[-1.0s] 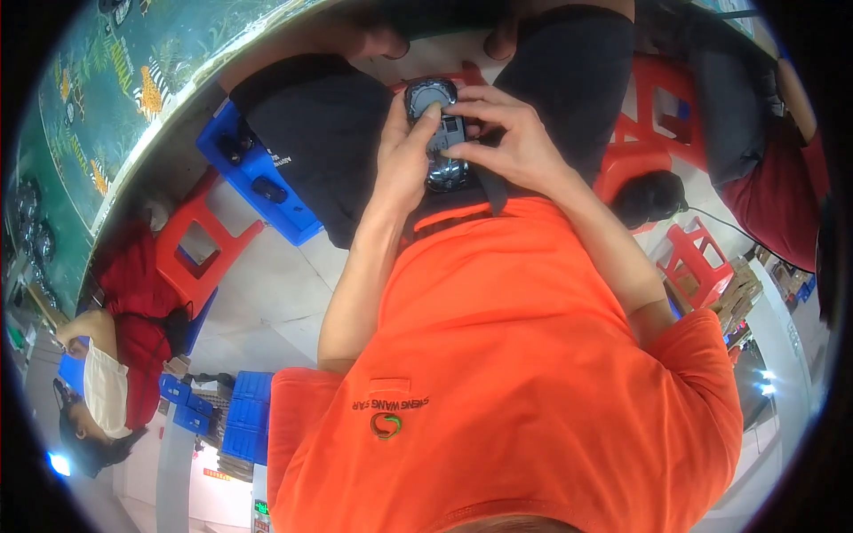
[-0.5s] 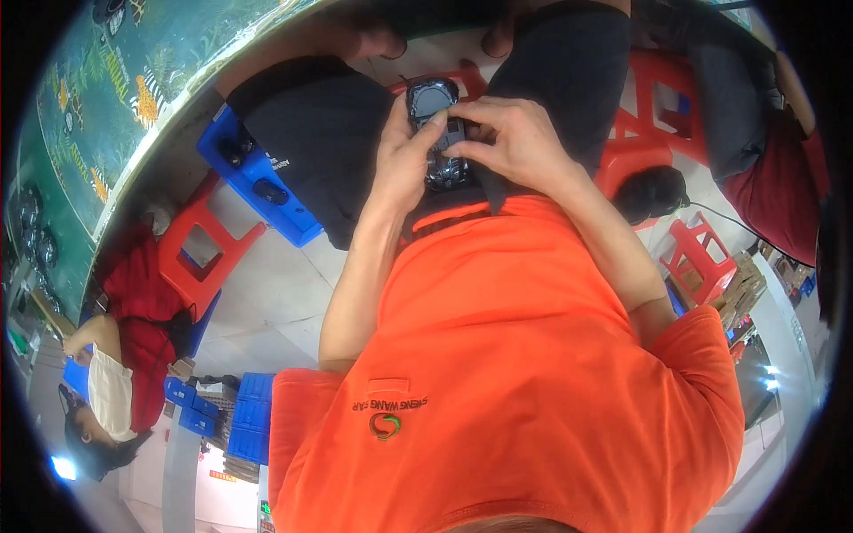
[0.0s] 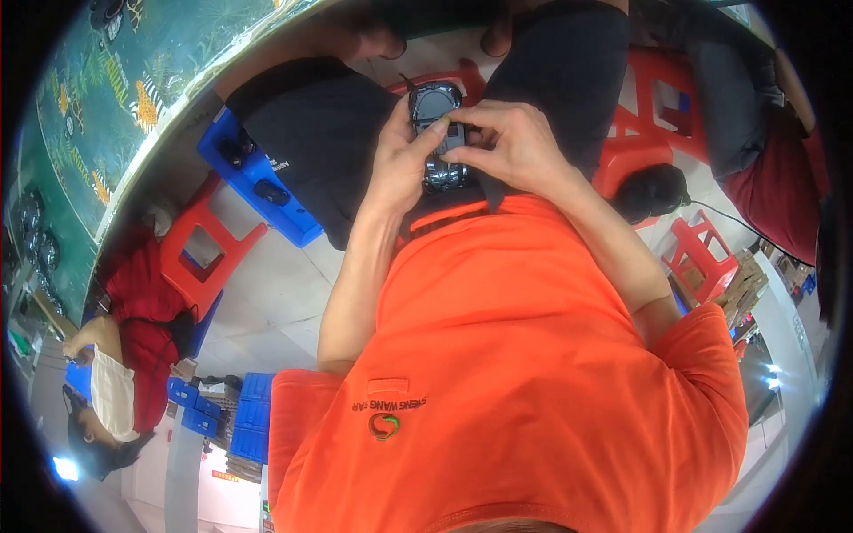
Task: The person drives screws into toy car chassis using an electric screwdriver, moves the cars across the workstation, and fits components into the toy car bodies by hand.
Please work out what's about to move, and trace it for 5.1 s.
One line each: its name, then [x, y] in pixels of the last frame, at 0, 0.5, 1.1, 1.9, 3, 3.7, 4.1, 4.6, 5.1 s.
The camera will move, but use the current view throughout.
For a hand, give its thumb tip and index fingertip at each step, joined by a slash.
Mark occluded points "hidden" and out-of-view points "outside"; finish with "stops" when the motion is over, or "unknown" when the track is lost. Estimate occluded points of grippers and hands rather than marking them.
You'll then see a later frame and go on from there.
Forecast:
left hand: [445, 124]/[442, 96] [449, 129]/[443, 95] [443, 127]/[439, 95] [431, 108]/[446, 87] [387, 89]/[449, 89] [456, 132]/[430, 84] [457, 129]/[433, 84] [457, 127]/[434, 84] [450, 123]/[432, 87]
right hand: [453, 159]/[451, 121] [457, 156]/[455, 124] outside unknown

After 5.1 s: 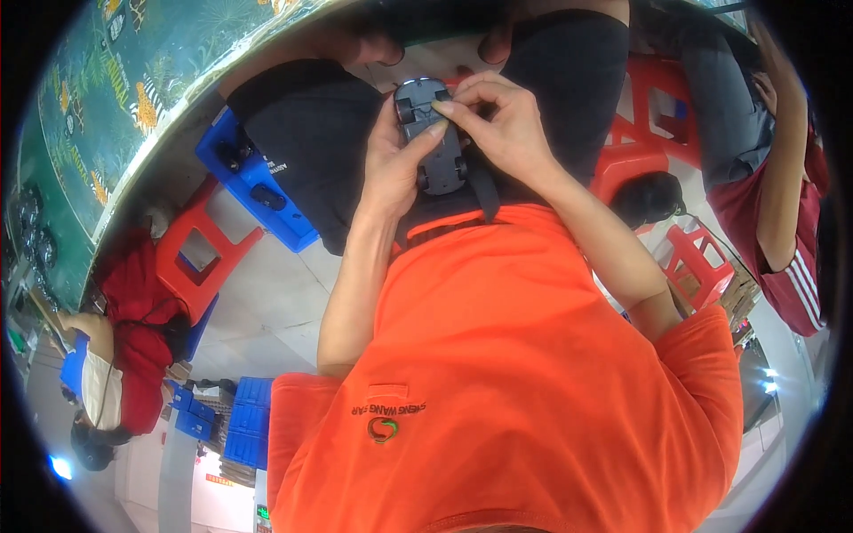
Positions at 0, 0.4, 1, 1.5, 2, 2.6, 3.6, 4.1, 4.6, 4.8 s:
glossy black toy car body: [431, 135] [414, 129] [406, 118] [401, 115] [402, 115] [400, 113] [438, 161] [433, 150] stops
black toy car chassis with wheels: [431, 136] [414, 131] [405, 118] [400, 114] [401, 114] [399, 110] [445, 170] [439, 159] [432, 157] [432, 152]
left hand: [445, 130]/[427, 94] [423, 119]/[413, 89] [407, 105]/[399, 79] [397, 100]/[395, 78] [393, 96]/[394, 78] [390, 94]/[382, 78] [449, 190]/[445, 148] [450, 175]/[442, 140] [433, 160]/[433, 139] [433, 155]/[435, 135]
right hand: [446, 110]/[453, 106] [447, 147]/[456, 114] [434, 159]/[432, 147] [434, 166]/[440, 120] [436, 134]/[429, 123] [427, 154]/[435, 105] [483, 168]/[462, 135] [467, 160]/[451, 127] [442, 141]/[434, 106] [442, 135]/[438, 109]

